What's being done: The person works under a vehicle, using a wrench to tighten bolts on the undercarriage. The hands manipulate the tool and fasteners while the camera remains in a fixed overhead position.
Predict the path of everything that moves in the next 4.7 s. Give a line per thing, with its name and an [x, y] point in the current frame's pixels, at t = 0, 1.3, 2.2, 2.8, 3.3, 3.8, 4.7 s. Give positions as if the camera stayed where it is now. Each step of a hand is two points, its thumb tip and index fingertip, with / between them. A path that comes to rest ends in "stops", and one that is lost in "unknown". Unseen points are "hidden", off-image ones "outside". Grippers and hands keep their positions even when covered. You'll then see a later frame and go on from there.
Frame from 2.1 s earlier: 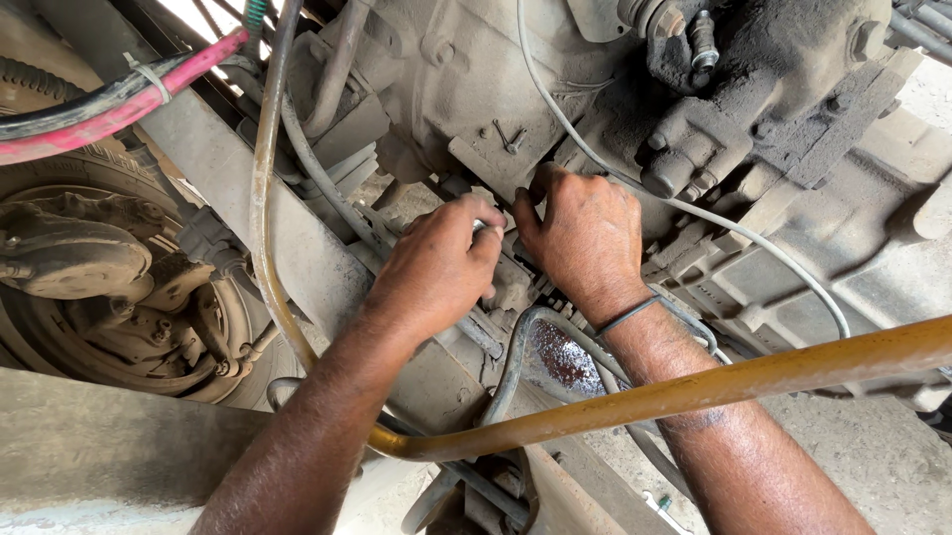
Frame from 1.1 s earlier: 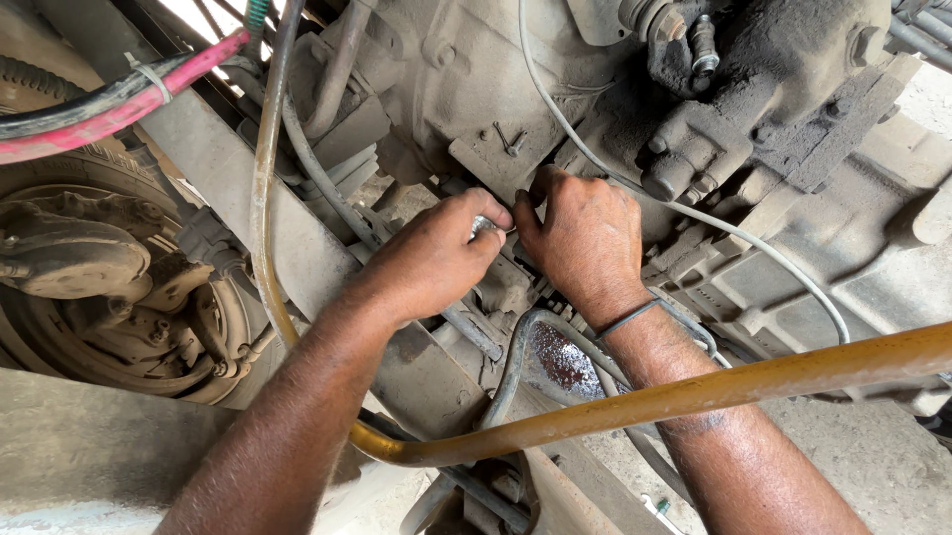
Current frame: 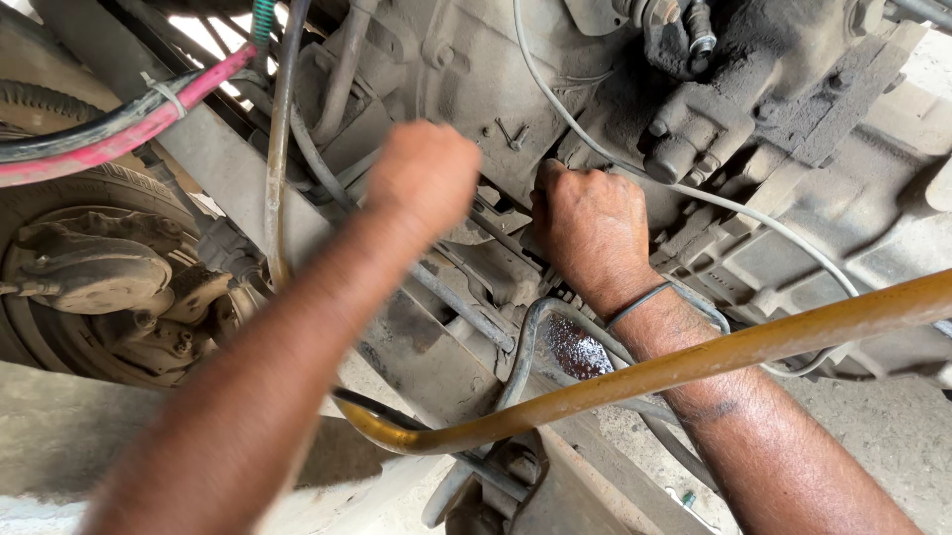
steel ring spanner: [488, 195] [439, 159] [487, 174] [483, 185] [487, 195] [468, 171] hidden
left hand: [438, 177]/[432, 181] [437, 122]/[442, 152] [506, 176]/[503, 174] [506, 213]/[502, 190] [517, 224]/[506, 199] [493, 187]/[495, 179] [456, 159]/[462, 164]
right hand: [538, 199]/[552, 196] [516, 194]/[541, 199] [511, 195]/[535, 188] [511, 192]/[532, 182] [516, 186]/[533, 182] [517, 182]/[531, 177] [514, 208]/[551, 222]

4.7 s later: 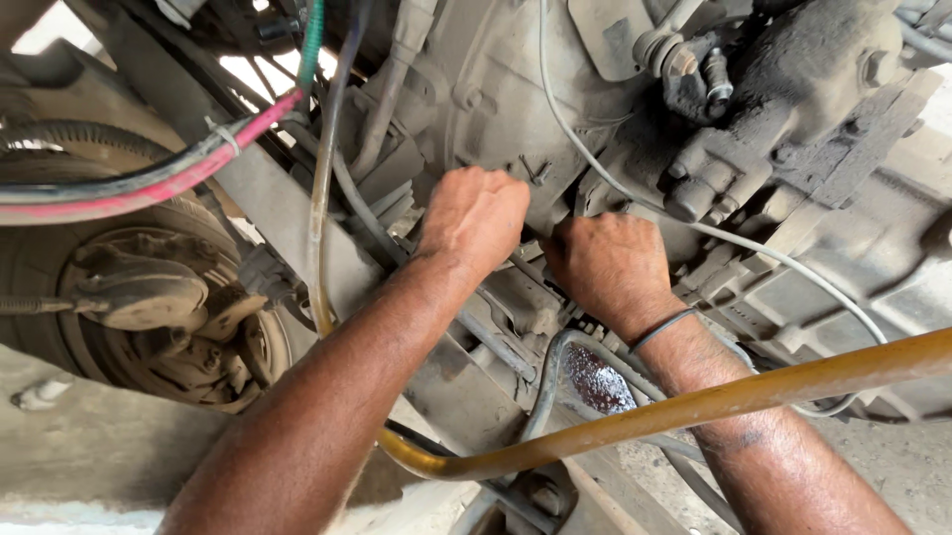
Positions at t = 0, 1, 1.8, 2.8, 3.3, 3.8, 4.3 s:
steel ring spanner: hidden [516, 228] hidden [519, 239] [464, 199] [506, 220] hidden
left hand: [490, 196]/[496, 201] [473, 201]/[474, 196] [495, 234]/[498, 245] [489, 219]/[493, 214] [458, 212]/[462, 193] [471, 206]/[469, 206] [492, 227]/[489, 226]
right hand: [546, 244]/[581, 258] [539, 234]/[572, 240] stops

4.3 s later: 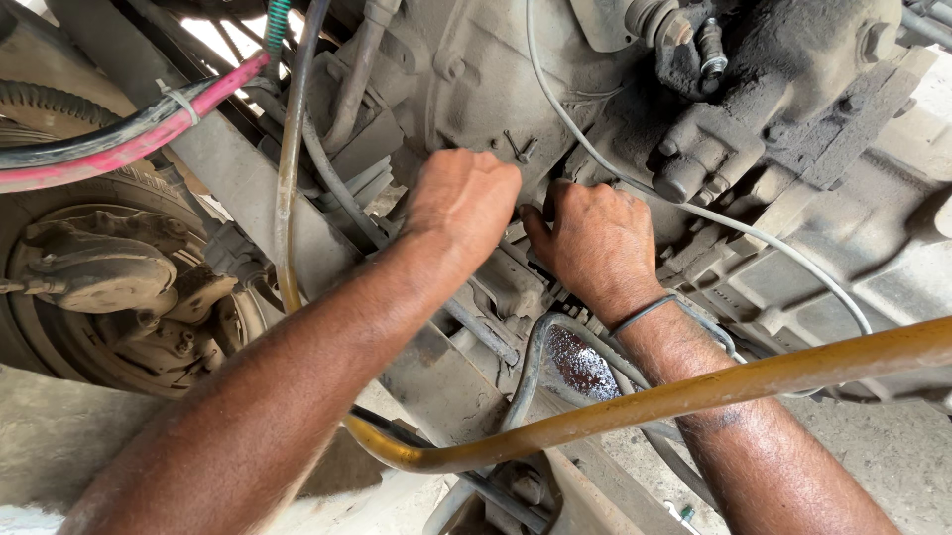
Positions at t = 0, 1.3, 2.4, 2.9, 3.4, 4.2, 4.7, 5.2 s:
steel ring spanner: hidden hidden [473, 186] [463, 187] [453, 188] hidden hidden [462, 190]
left hand: [476, 204]/[473, 203] [495, 198]/[494, 203] [454, 187]/[452, 173] [479, 203]/[475, 206] [439, 178]/[438, 163] [489, 199]/[482, 203] [490, 205]/[487, 207] [458, 191]/[452, 180]

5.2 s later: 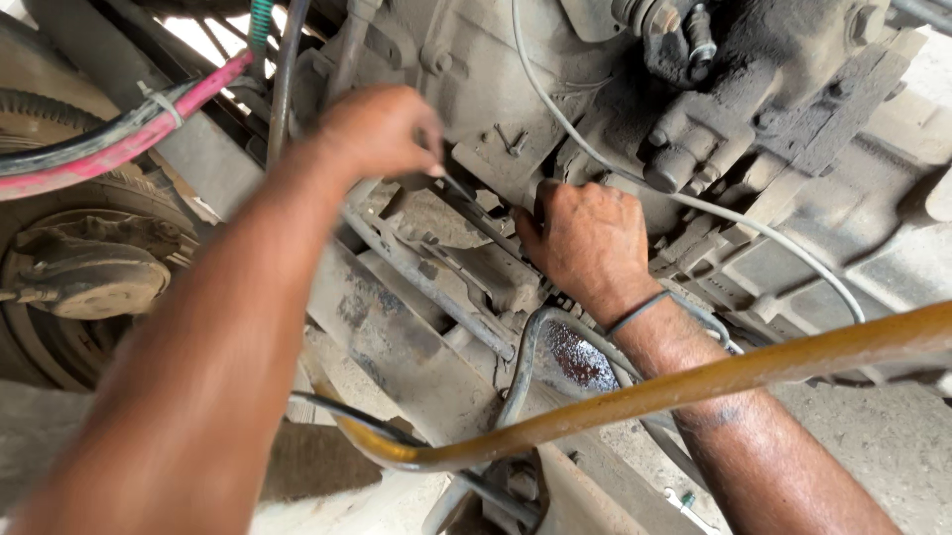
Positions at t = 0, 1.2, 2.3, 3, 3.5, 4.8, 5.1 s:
steel ring spanner: [452, 181] hidden [496, 198] hidden hidden [494, 207] [497, 207]
left hand: [449, 182]/[442, 171] [470, 200]/[468, 201] [449, 189]/[445, 192] [469, 235]/[462, 240] [473, 233]/[472, 240] [485, 182]/[475, 182] [471, 156]/[461, 175]
right hand: [518, 216]/[554, 221] [516, 214]/[555, 212] [514, 212]/[555, 215] [525, 218]/[555, 213] [515, 211]/[554, 213] [510, 214]/[543, 210] [511, 206]/[537, 204]

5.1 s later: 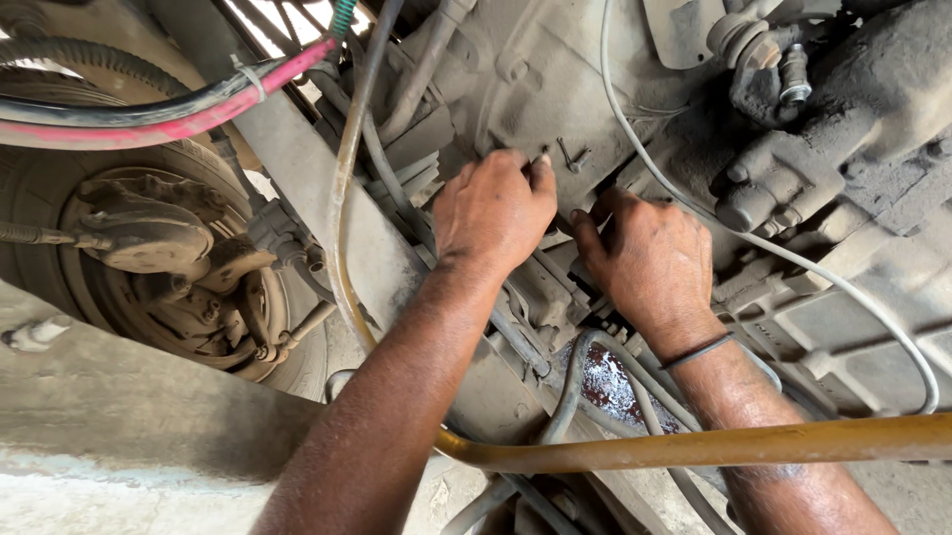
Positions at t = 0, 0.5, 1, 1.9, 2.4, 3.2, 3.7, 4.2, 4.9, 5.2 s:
steel ring spanner: [559, 221] hidden hidden [495, 164] [492, 171] hidden hidden [538, 188] [540, 196] [541, 196]
left hand: [543, 167]/[526, 185] [513, 122]/[475, 126] [485, 95]/[450, 120] [485, 107]/[422, 136] [496, 113]/[429, 146] [499, 111]/[431, 139] [500, 119]/[444, 145] [509, 170]/[488, 171] [506, 193]/[503, 188] [506, 204]/[504, 198]
right hand: [575, 223]/[601, 224] [499, 234]/[506, 210] [478, 219]/[487, 205] [482, 154]/[489, 148] [488, 159]/[493, 150] [522, 190]/[530, 197] [519, 195]/[527, 195] [529, 147]/[513, 165] [522, 144]/[516, 166] [520, 150]/[517, 180]

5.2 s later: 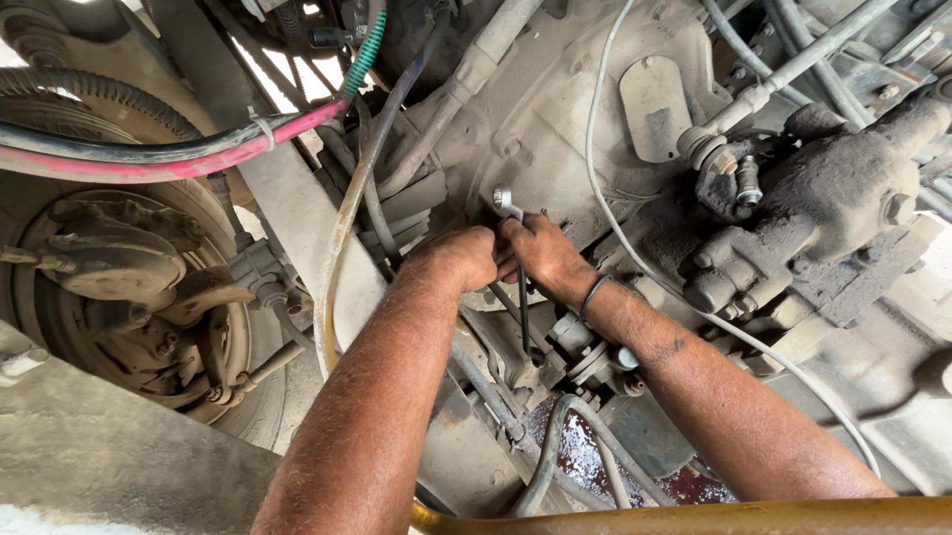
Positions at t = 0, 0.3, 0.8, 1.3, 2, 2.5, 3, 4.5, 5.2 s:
steel ring spanner: [522, 265] [535, 243] [550, 284] [550, 289] [542, 287] [543, 292] [539, 287] [516, 275] [473, 222]
right hand: [505, 221]/[500, 247] [533, 207]/[525, 232] [551, 286]/[533, 266] [555, 294]/[537, 274] [547, 294]/[537, 272] [551, 311]/[534, 277] [550, 304]/[527, 267] [522, 271]/[505, 241] [444, 215]/[459, 203]

